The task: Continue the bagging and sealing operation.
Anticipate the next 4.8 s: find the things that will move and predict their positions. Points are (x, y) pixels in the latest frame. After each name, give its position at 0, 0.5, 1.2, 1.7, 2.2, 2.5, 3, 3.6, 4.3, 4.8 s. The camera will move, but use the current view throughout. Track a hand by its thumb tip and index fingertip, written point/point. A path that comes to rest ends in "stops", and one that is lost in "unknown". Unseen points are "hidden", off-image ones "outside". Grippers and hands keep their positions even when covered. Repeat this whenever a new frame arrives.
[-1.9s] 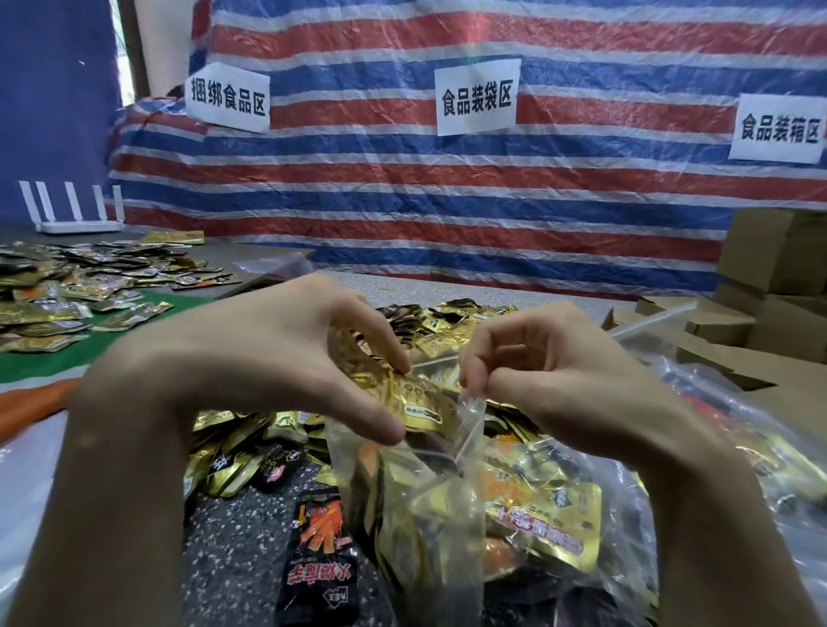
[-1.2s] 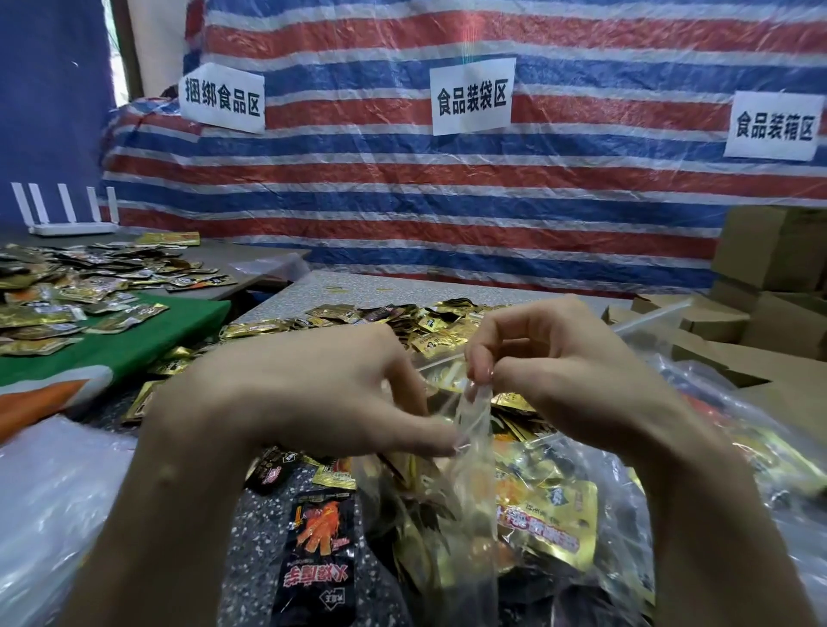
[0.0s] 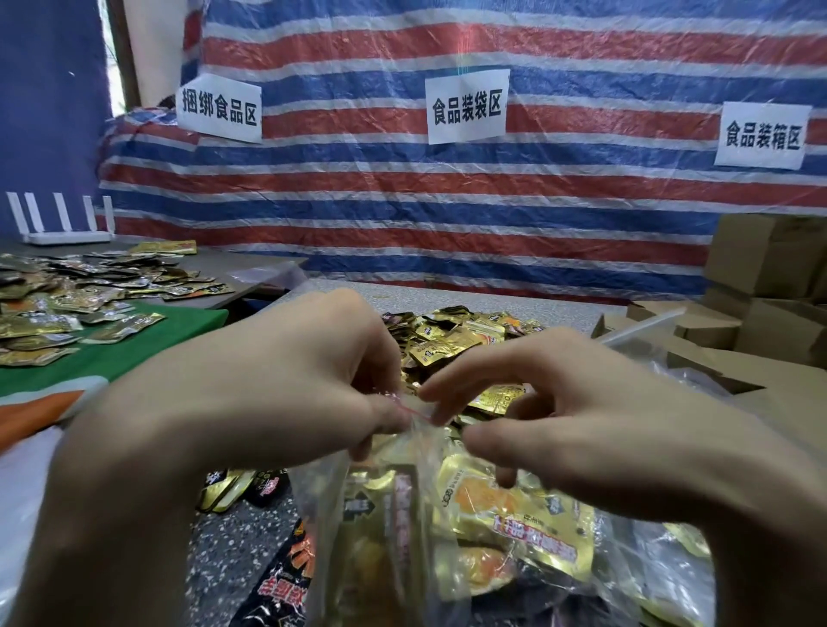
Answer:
clear zip bag with red seal line: (375, 517) (410, 508) (431, 506) (434, 507) (421, 508) (430, 506) (446, 500) (407, 522) (408, 535) (413, 526)
left hand: (427, 415)/(405, 431) (422, 445)/(394, 437) (367, 392)/(371, 395) (340, 402)/(352, 364) (322, 402)/(309, 407) (321, 415)/(301, 425) (329, 375)/(330, 363) (419, 388)/(410, 392) (374, 409)/(369, 411) (403, 404)/(390, 410)
right hand: (457, 434)/(406, 406) (449, 407)/(458, 416) (490, 404)/(501, 415) (519, 415)/(520, 406) (535, 438)/(515, 416) (527, 417)/(515, 411) (574, 412)/(541, 381) (381, 407)/(389, 363) (365, 401)/(369, 403) (382, 403)/(389, 407)

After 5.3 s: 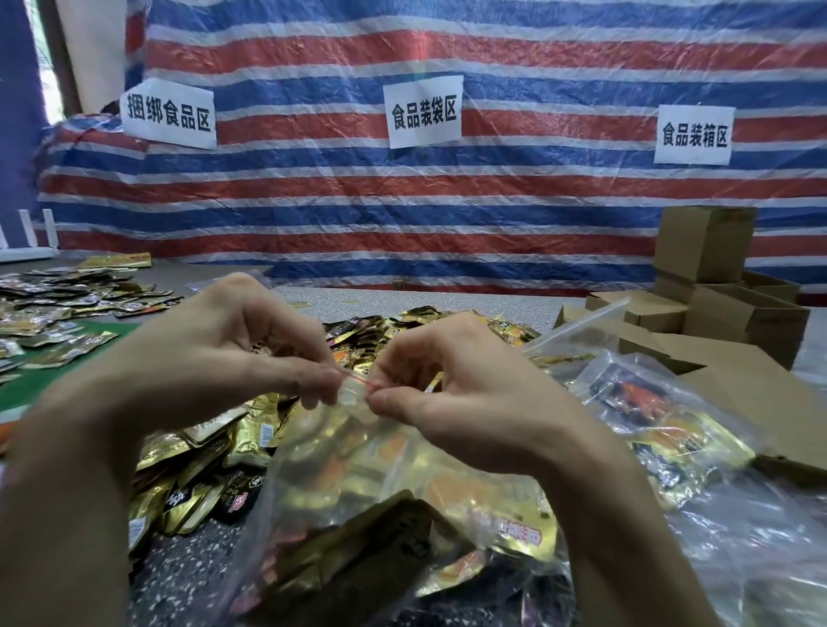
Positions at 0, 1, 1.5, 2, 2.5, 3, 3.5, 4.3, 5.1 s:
clear zip bag with red seal line: (368, 511) (338, 495) (339, 493) (344, 491) (283, 509) (320, 488) (347, 433) (636, 420) (666, 458)
left hand: (344, 381)/(336, 405) (300, 368)/(297, 386) (286, 372)/(284, 382) (290, 371)/(285, 379) (320, 375)/(307, 389) (323, 349)/(319, 363) (335, 306)/(352, 320) (463, 340)/(459, 333) (328, 528)/(325, 465)
right hand: (364, 399)/(370, 409) (429, 430)/(431, 441) (454, 441)/(459, 450) (463, 439)/(498, 457) (332, 390)/(339, 372) (347, 412)/(374, 418) (425, 421)/(428, 424) (581, 361)/(592, 358) (435, 473)/(409, 410)

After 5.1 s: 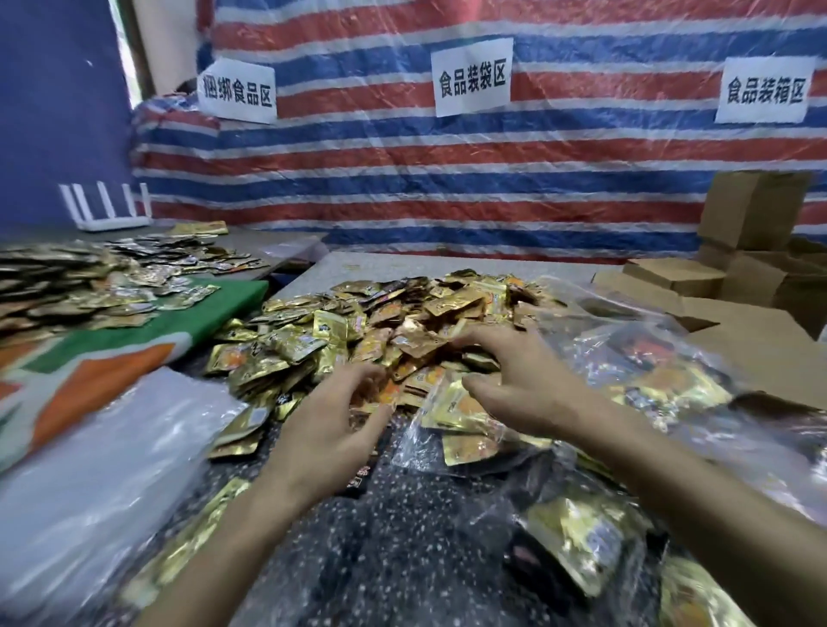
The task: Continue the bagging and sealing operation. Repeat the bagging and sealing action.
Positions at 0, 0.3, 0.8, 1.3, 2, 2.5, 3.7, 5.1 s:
clear zip bag: hidden hidden (103, 475) (205, 426) (450, 521) (484, 555) (439, 505) (466, 439)
left hand: (397, 401)/(394, 365) (243, 438)/(233, 411) (155, 433)/(154, 449) (245, 364)/(243, 365) (456, 529)/(473, 536) (524, 508)/(509, 531) (449, 412)/(449, 420) (407, 282)/(413, 272)
right hand: (467, 373)/(450, 334) (432, 421)/(415, 376) (466, 461)/(444, 428) (446, 437)/(440, 423) (474, 473)/(489, 500) (501, 464)/(526, 499) (528, 494)/(535, 499) (514, 486)/(528, 484)

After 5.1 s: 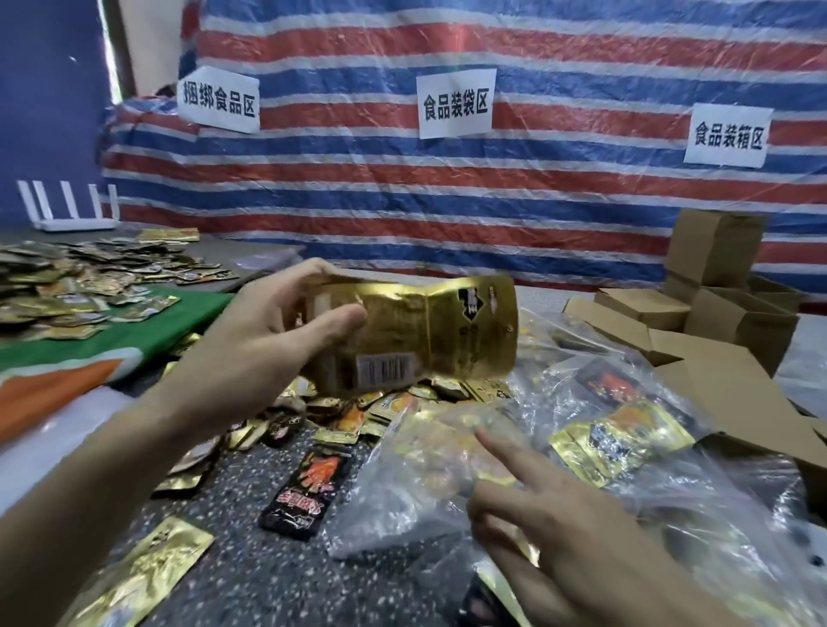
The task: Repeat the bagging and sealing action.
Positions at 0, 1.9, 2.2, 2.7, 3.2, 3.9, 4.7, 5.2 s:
clear zip bag: (420, 485) hidden (479, 492) (459, 514) (439, 527) (435, 523) (437, 511) (418, 497)
gold snack packet: hidden hidden (470, 381) (421, 337) (441, 358) (443, 548) (436, 550) (389, 545)
left hand: (359, 315)/(370, 302) (444, 395)/(469, 368) (451, 379)/(464, 363) (397, 304)/(409, 312) (395, 283)/(419, 302) (475, 517)/(442, 492) (361, 475)/(374, 439) (320, 392)/(327, 386)

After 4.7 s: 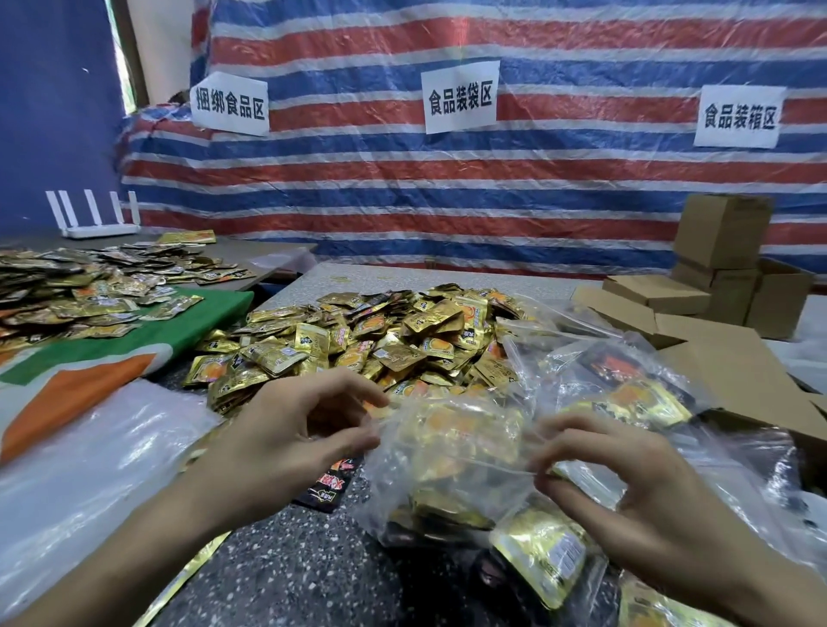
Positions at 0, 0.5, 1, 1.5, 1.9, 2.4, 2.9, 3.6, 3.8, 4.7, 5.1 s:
clear zip bag: (446, 472) (425, 453) (429, 492) (417, 504) (432, 520) (415, 540) (419, 544) (450, 543) (460, 542) (487, 535) (448, 531)
gold snack packet: (446, 504) (404, 492) (408, 551) (405, 562) (414, 571) (403, 588) (409, 587) (415, 589) (419, 588) (424, 575) (432, 568)
left hand: (379, 442)/(389, 411) (342, 366)/(347, 363) (357, 385)/(350, 392) (365, 387)/(349, 397) (377, 400)/(367, 405) (375, 415)/(371, 437) (374, 414)/(367, 434) (370, 404)/(364, 425) (374, 401)/(365, 422) (382, 399)/(381, 424) (427, 407)/(431, 431)
right hand: (530, 488)/(529, 488) (560, 419)/(540, 390) (542, 415)/(532, 385) (504, 422)/(504, 387) (396, 399)/(393, 402) (370, 427)/(384, 423) (378, 424)/(395, 430) (508, 434)/(521, 456) (543, 441)/(549, 459) (614, 495)/(623, 496) (480, 603)/(440, 476)

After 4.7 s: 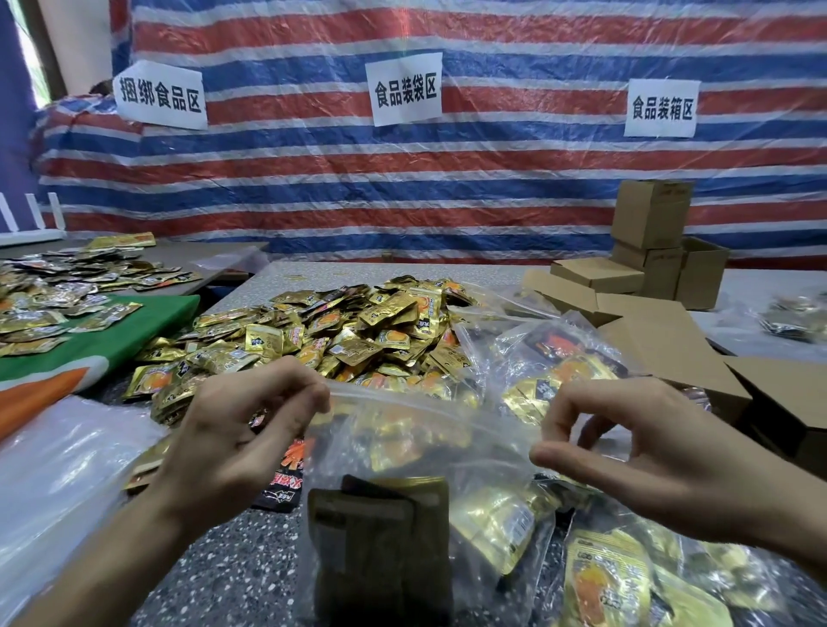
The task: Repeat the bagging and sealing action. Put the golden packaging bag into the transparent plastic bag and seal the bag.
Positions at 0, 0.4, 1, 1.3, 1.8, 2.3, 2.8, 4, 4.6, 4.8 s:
clear zip bag: (413, 504) (381, 505) (494, 210) (520, 326) (508, 324) (495, 325) stops
gold snack packet: (368, 553) (380, 547) (495, 241) hidden hidden hidden hidden hidden hidden hidden
clear zip bag: hidden hidden hidden hidden hidden hidden outside (394, 504) (379, 507) (353, 504)
left hand: (322, 390)/(324, 415) (365, 393)/(372, 416) (359, 383)/(368, 356) (389, 406)/(397, 393) (378, 408)/(382, 392) (148, 450)/(137, 438) (70, 458)/(82, 458) (409, 514)/(397, 519) (390, 492)/(373, 513) (376, 480)/(352, 497)
right hand: (537, 457)/(551, 459) (430, 574)/(389, 461) (513, 226)/(514, 231) (519, 330)/(512, 320) (493, 338)/(506, 308) (401, 477)/(388, 425) (415, 485)/(407, 460) (397, 505)/(418, 519) (389, 492)/(388, 521) (357, 483)/(338, 483)

